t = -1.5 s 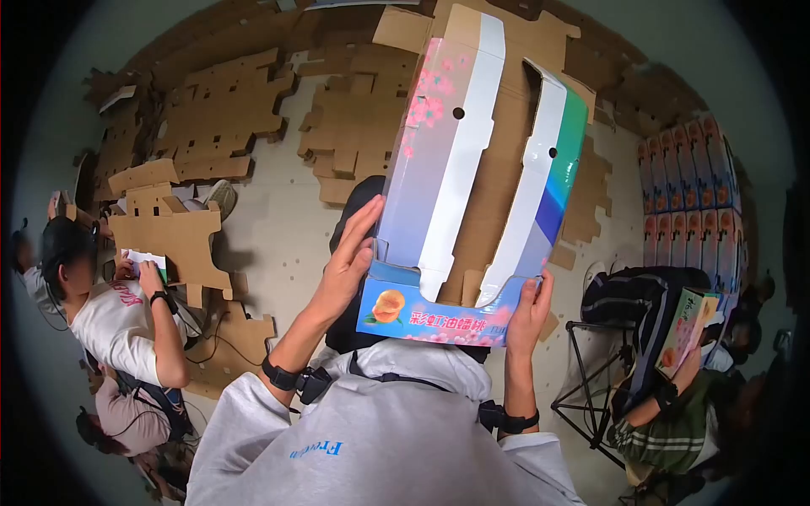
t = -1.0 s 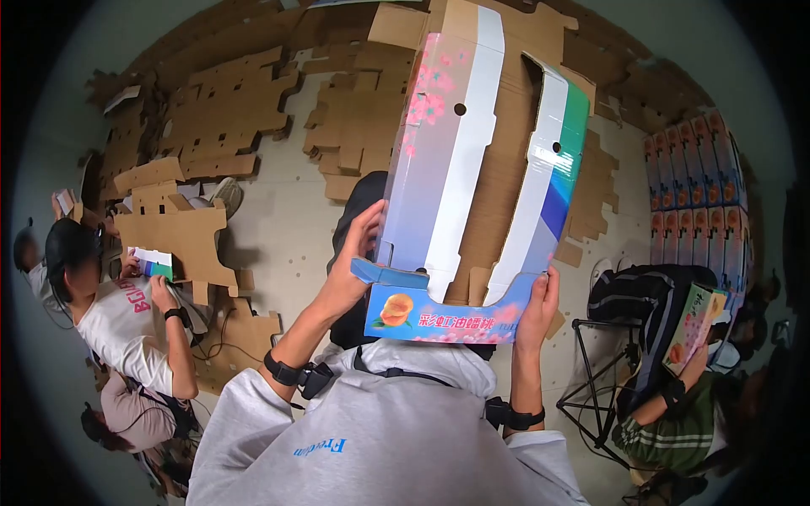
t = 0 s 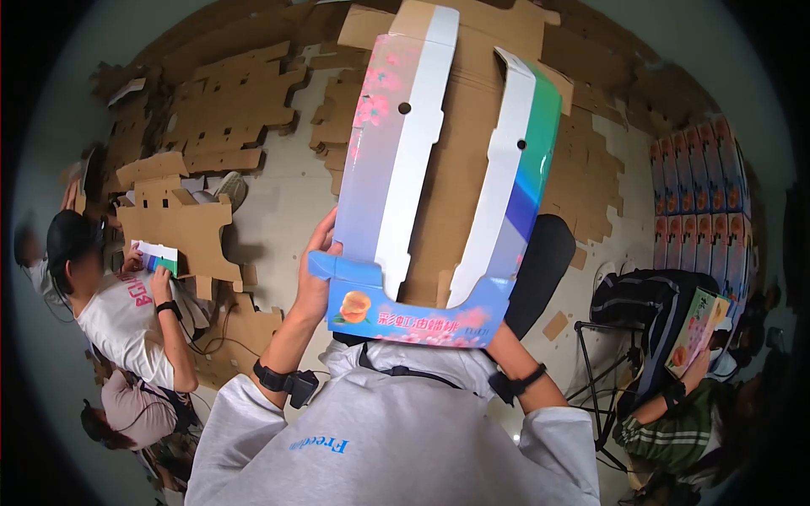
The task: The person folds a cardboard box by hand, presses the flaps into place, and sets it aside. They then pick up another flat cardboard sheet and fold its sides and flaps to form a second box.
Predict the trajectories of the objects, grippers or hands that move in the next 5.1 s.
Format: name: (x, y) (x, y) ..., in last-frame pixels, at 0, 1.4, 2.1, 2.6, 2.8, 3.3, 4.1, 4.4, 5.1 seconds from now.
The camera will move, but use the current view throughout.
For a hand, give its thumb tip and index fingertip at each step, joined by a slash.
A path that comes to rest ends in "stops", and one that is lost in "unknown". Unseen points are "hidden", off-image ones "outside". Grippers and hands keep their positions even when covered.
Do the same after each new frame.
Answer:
printed peach box with blue and yellow ends: (443, 196) (462, 201) (458, 194) (473, 206) (471, 206) (479, 201) (467, 192) (471, 189) (463, 233)
left hand: (341, 241)/(340, 208) (365, 252)/(362, 217) (357, 244)/(357, 213) (371, 252)/(363, 217) (354, 259)/(350, 231) (399, 277)/(392, 223) (387, 229)/(394, 215) (396, 220)/(401, 201) (439, 309)/(428, 298)
right hand: (449, 292)/(445, 278) (430, 336)/(423, 333) (605, 209)/(594, 197) (551, 188)/(556, 178) (550, 195)/(557, 181) (506, 275)/(548, 236) (502, 246)/(544, 216) (502, 244)/(545, 211) (489, 301)/(528, 258)

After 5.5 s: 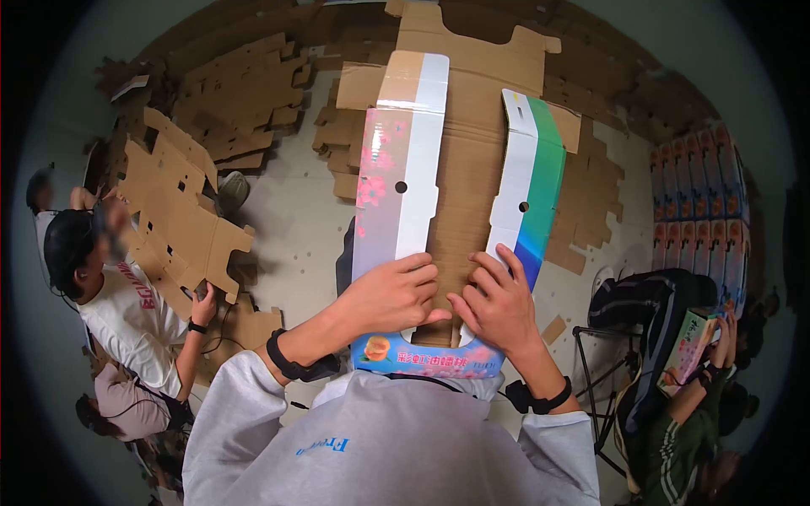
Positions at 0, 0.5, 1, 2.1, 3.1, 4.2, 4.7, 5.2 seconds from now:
printed peach box with blue and yellow ends: (456, 234) (451, 241) (463, 241) (461, 266) (472, 261) (461, 256) stops
left hand: (439, 315)/(415, 297) (453, 140)/(444, 93) (423, 98)/(425, 95) (391, 99)/(397, 115) (385, 131)/(416, 132) (392, 192)/(388, 146) (389, 214)/(389, 161) (405, 179)/(386, 132)
right hand: (456, 296)/(471, 295) (504, 137)/(517, 108) (553, 132)/(546, 130) (595, 152)/(559, 149) (596, 178)/(578, 180) (589, 166)/(578, 155) stops

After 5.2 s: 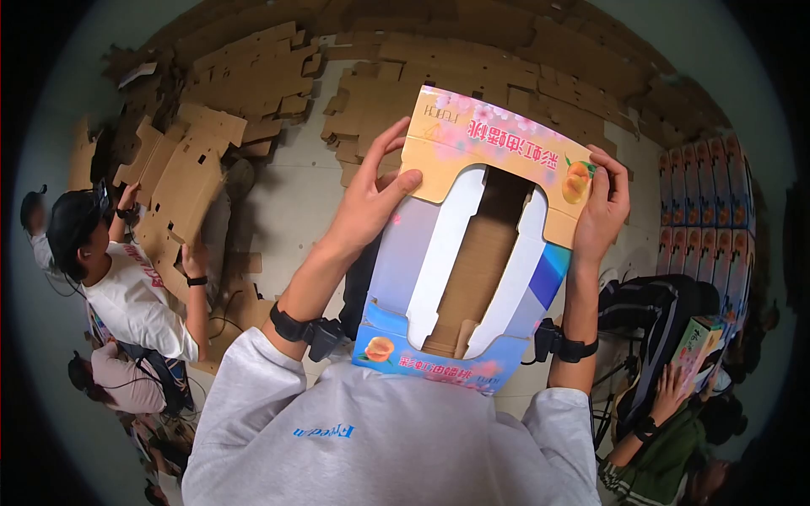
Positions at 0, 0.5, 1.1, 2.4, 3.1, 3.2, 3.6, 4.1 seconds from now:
printed peach box with blue and yellow ends: (478, 247) (479, 244) (476, 243) (480, 244) (586, 255) (571, 276) (549, 304) (556, 301)
left hand: (423, 169)/(404, 123) (461, 226)/(491, 153) (446, 213)/(458, 156) (457, 296)/(441, 280) (423, 210)/(431, 199) (422, 210)/(429, 198) (413, 205)/(422, 193) (411, 200)/(418, 187)
right hand: (601, 167)/(593, 156) (505, 250)/(549, 193) (523, 251)/(553, 197) (511, 305)/(537, 272) (587, 297)/(569, 289) (573, 300)/(554, 290) (534, 264)/(522, 260) (514, 212)/(505, 217)

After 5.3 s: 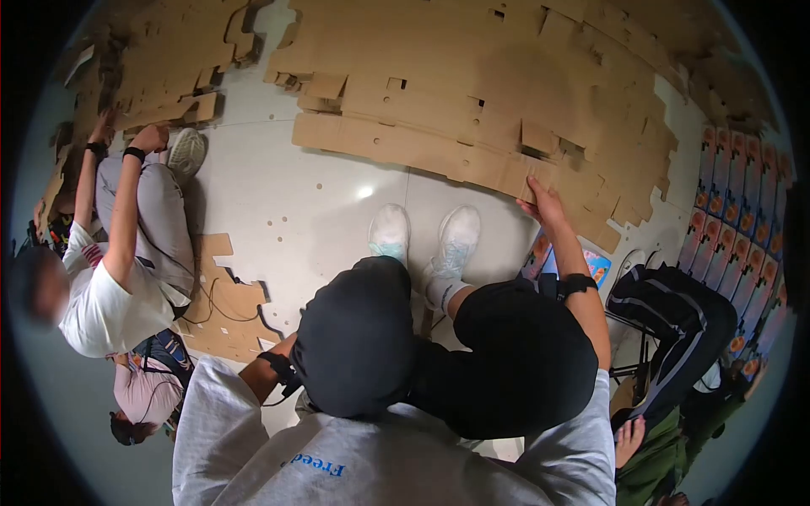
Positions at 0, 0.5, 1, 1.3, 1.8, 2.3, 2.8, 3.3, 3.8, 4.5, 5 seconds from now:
die-cut cardboard box sheet, brown with printed outside: (449, 57) (438, 82) (431, 101) (420, 299) (465, 368) (473, 404) (444, 474) (475, 374) (455, 297) (466, 459) outside
left hand: (351, 332)/(353, 328) (344, 335)/(348, 331) (213, 228)/(257, 194) (157, 392)/(199, 326) (231, 393)/(204, 309) (225, 375)/(162, 317) (323, 427)/(305, 457) (404, 415)/(461, 440) (376, 394)/(407, 362) (409, 465)/(440, 488) (368, 495)/outside
right hand: (530, 174)/(526, 182) (528, 178)/(522, 185) (655, 190)/(621, 167) outside/(392, 498) (444, 458)/(426, 441) (490, 472)/(521, 420) (496, 467)/(521, 423) (613, 404)/(592, 387) (612, 334)/(629, 294) (578, 483)/(570, 434) (488, 496)/(492, 483)

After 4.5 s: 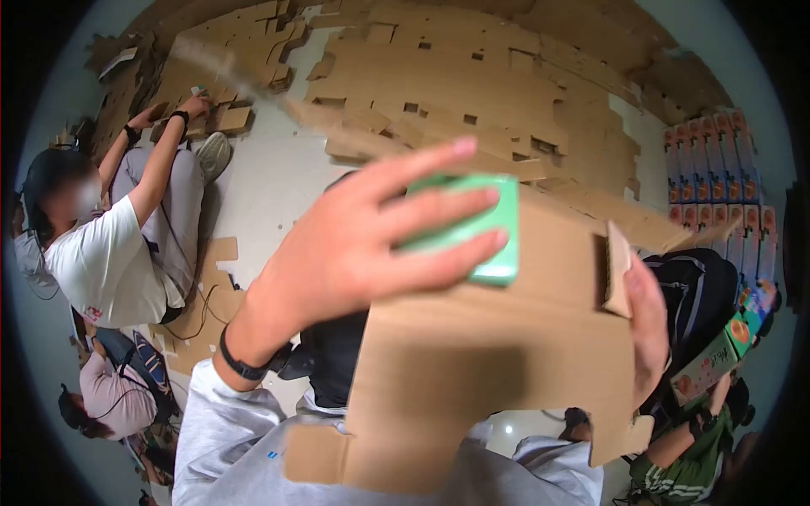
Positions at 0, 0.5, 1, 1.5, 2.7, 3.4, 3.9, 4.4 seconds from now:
die-cut cardboard box sheet, brown with printed outside: (506, 247) (471, 213) (487, 201) (494, 153) (507, 157) (467, 201) (442, 189) (478, 187)
left hand: (445, 252)/(490, 240) (380, 407)/(396, 414) (370, 356)/(387, 306) (384, 365)/(422, 326) (293, 282)/(292, 227) (237, 330)/(240, 254) (144, 260)/(141, 220) (169, 285)/(191, 263)
right hand: (643, 266)/(601, 240) (546, 423)/(544, 410) (576, 339)/(587, 291) (679, 355)/(669, 343) (601, 341)/(650, 273) (569, 356)/(639, 260) (579, 350)/(636, 258) (598, 350)/(645, 267)

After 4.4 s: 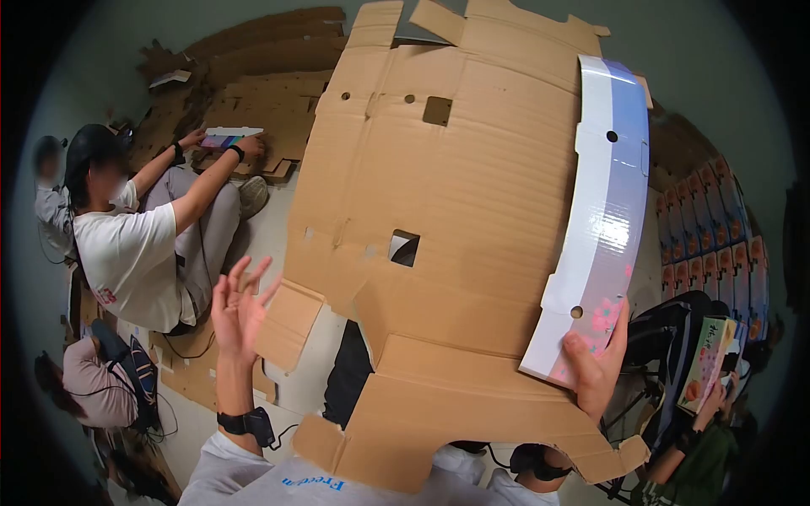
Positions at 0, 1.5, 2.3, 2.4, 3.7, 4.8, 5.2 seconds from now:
die-cut cardboard box sheet, brown with printed outside: (481, 228) (530, 237) (549, 225) (552, 223) (536, 260) (509, 296) (517, 293)
left hand: (219, 279)/(246, 265) (386, 359)/(432, 338) (450, 324)/(401, 236) (459, 333)/(407, 230) (406, 360)/(404, 340) (418, 441)/(409, 442) (484, 301)/(502, 227)
right hand: (570, 334)/(606, 281) (579, 328)/(606, 273) (664, 359)/(644, 311) (636, 346)/(639, 309) (549, 410)/(589, 364) (566, 334)/(604, 291) (569, 296)/(595, 256)

